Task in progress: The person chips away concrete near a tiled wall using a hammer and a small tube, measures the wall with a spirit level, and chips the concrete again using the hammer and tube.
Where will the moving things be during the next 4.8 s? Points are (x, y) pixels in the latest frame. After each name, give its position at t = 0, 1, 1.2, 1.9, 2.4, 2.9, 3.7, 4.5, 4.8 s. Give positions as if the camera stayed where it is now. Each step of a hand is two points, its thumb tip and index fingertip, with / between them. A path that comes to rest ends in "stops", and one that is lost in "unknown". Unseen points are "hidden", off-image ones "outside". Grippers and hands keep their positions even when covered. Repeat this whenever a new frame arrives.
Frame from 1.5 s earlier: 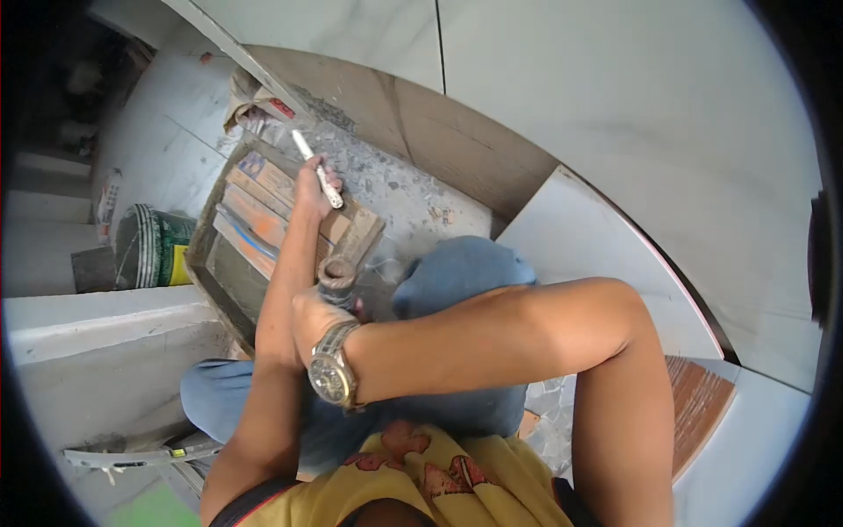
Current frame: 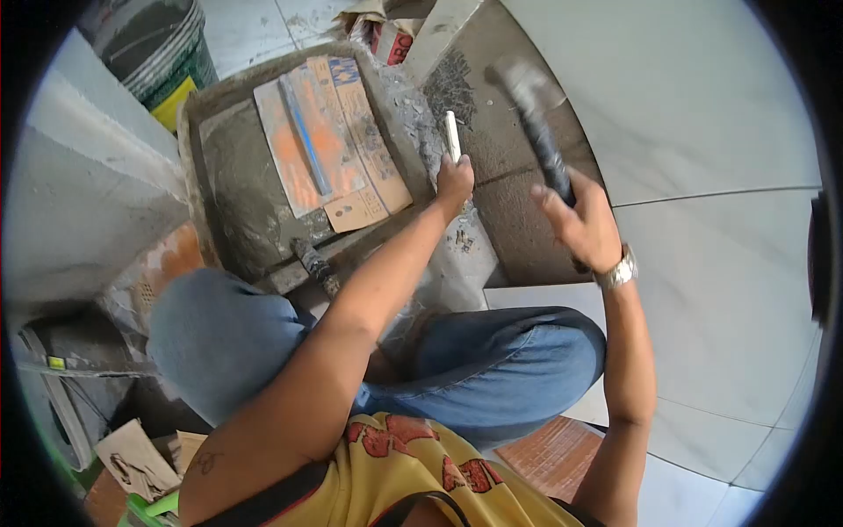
claw hammer with black wrapped handle: (547, 152) (491, 129) (448, 149) (478, 153) (468, 151) (437, 168) (489, 148) (526, 118) (525, 117)
left hand: (467, 158)/(459, 160) (471, 158)/(461, 162) (477, 169)/(468, 161) (481, 173)/(470, 170) (484, 177)/(474, 178) (479, 171)/(465, 173) (484, 167)/(468, 168) (465, 147)/(460, 156) (458, 155)/(456, 164)
right hand: (535, 193)/(553, 207) (484, 159)/(515, 168) (466, 177)/(500, 176) (481, 172)/(511, 178) (477, 178)/(508, 183) (466, 170)/(498, 173) (474, 163)/(504, 176) (520, 126)/(532, 166) (521, 129)/(532, 169)

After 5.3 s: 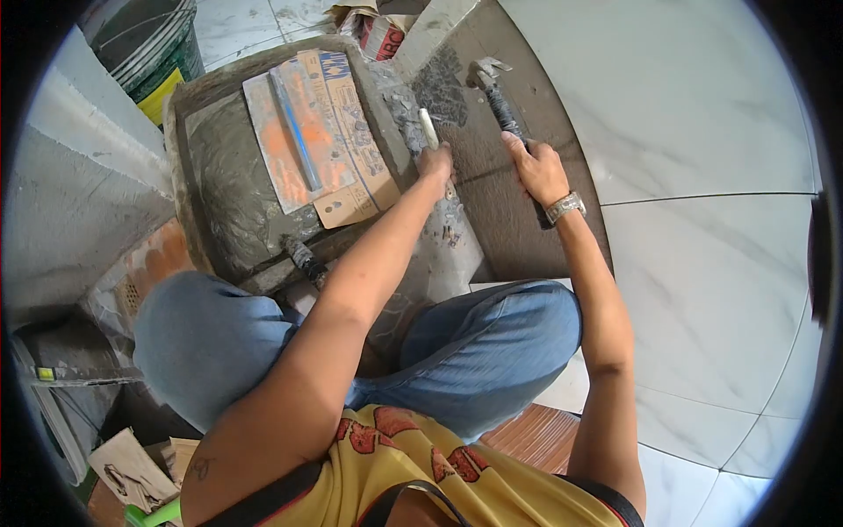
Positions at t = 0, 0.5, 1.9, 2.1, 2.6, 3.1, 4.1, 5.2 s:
claw hammer with black wrapped handle: (507, 121) (478, 122) (450, 79) (450, 86) (462, 91) (457, 61) (440, 70) (481, 47)
small white tube: (435, 145) (431, 134) (433, 126) (435, 124) (436, 131) (434, 141) stops
left hand: (447, 142)/(445, 153) (441, 136)/(430, 145) (448, 142)/(436, 144) (447, 138)/(434, 140) (445, 146)/(441, 151) (448, 144)/(447, 153) (448, 148)/(439, 155) (448, 152)/(440, 157)
right hand: (505, 133)/(519, 170) (478, 131)/(494, 161) (442, 94)/(471, 111) (451, 93)/(482, 111) (460, 100)/(484, 115) (449, 71)/(477, 99) (436, 86)/(466, 102) (466, 58)/(486, 86)

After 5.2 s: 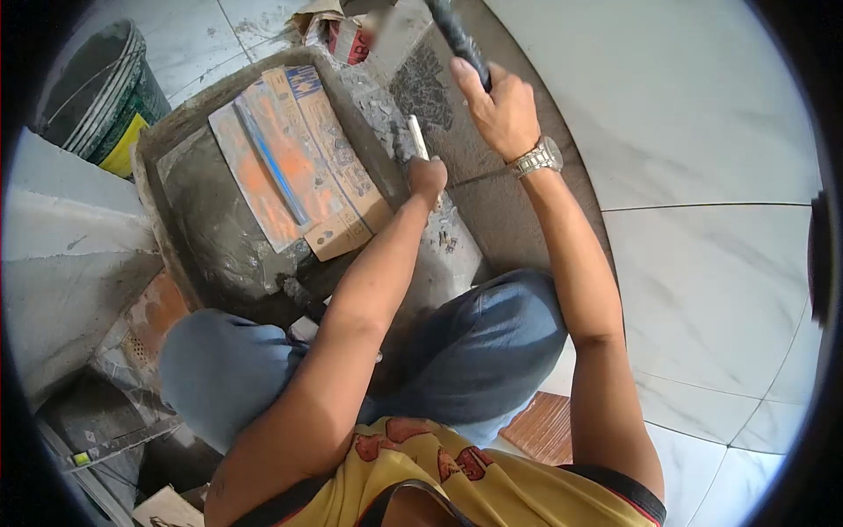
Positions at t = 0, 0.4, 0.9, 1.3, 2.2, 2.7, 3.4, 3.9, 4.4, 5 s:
claw hammer with black wrapped handle: (466, 55) (433, 95) (446, 77) (435, 125) (433, 120) (416, 126) (429, 58) (442, 47) (452, 67) (412, 109)
right hand: (451, 72)/(474, 98) (437, 112)/(462, 126) (443, 98)/(473, 125) (435, 136)/(464, 146) (435, 131)/(468, 136) (421, 136)/(455, 137) (415, 90)/(444, 106) (419, 84)/(446, 101) (445, 84)/(475, 118) (410, 119)/(443, 128)

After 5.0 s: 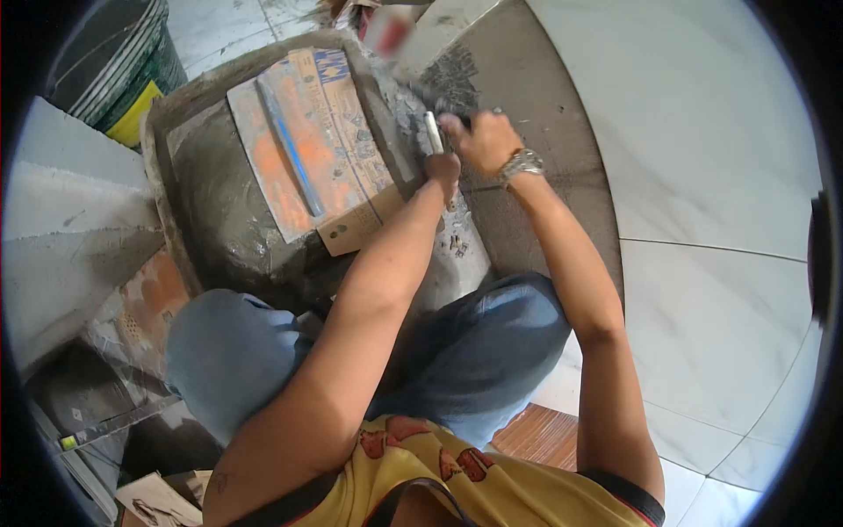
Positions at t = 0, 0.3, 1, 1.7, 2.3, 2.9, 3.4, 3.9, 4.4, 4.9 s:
claw hammer with black wrapped handle: (445, 111) (452, 130) (482, 87) (470, 94) (462, 129) (458, 89) (485, 105) (517, 124) (474, 133) (468, 133)
right hand: (443, 121)/(474, 133) (446, 131)/(479, 143) (477, 102)/(497, 129) (468, 117)/(493, 133) (459, 132)/(491, 142) (454, 111)/(486, 125) (485, 129)/(502, 152) (514, 139)/(530, 164) (477, 148)/(505, 149) (472, 140)/(504, 140)

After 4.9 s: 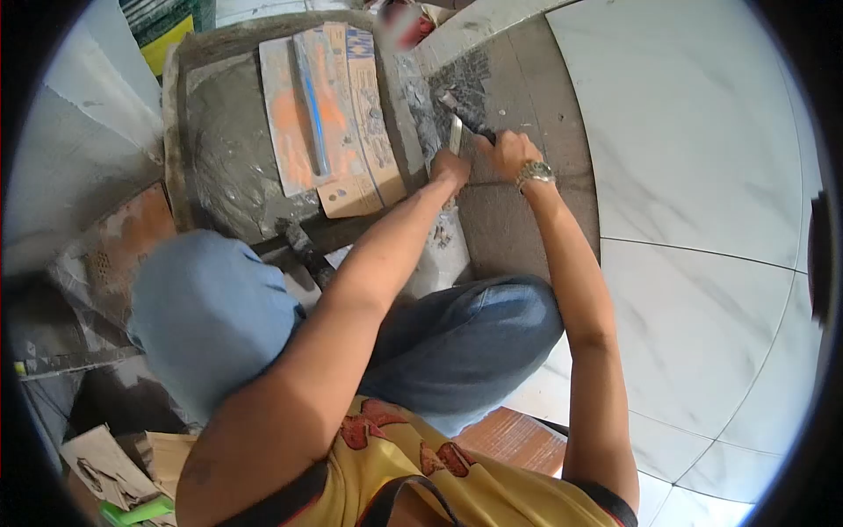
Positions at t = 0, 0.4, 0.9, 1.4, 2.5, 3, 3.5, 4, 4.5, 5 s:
claw hammer with black wrapped handle: (476, 125) (485, 98) (487, 127) (486, 125) (502, 72) (485, 84) (515, 69) (497, 80) (519, 60) (525, 48)
right hand: (479, 131)/(506, 138) (481, 112)/(502, 129) (484, 130)/(507, 147) (484, 123)/(504, 136) (490, 93)/(510, 116) (477, 107)/(496, 122) (495, 87)/(513, 107) (487, 103)/(508, 120) (502, 76)/(516, 101) (499, 59)/(512, 83)

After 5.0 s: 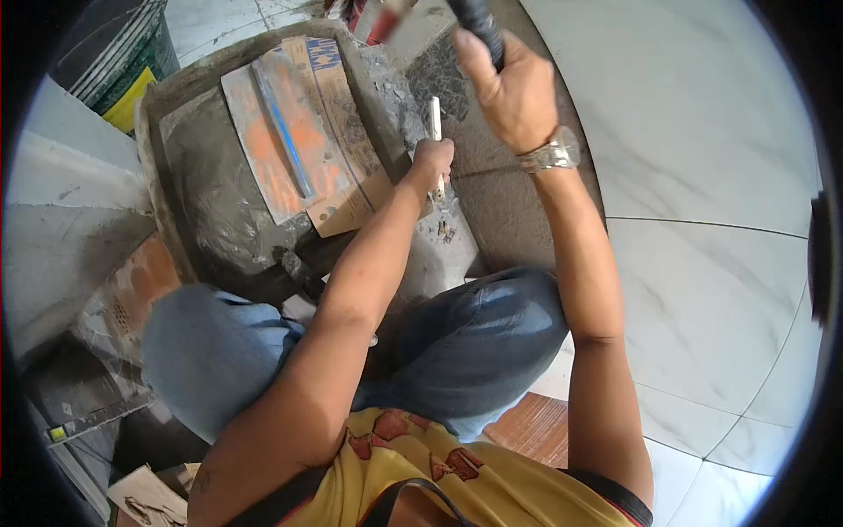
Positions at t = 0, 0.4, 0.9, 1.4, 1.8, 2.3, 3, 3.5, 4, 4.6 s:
claw hammer with black wrapped handle: (483, 29) (458, 27) (487, 33) (481, 35) (478, 101) (529, 98) (490, 85) (478, 49) (513, 46) (509, 85)
right hand: (454, 50)/(479, 70) (438, 53)/(468, 74) (462, 59)/(490, 78) (462, 58)/(494, 76) (482, 118)/(498, 129) (513, 107)/(525, 138) (472, 106)/(501, 126) (444, 77)/(484, 93) (483, 75)/(505, 88) (498, 99)/(517, 127)

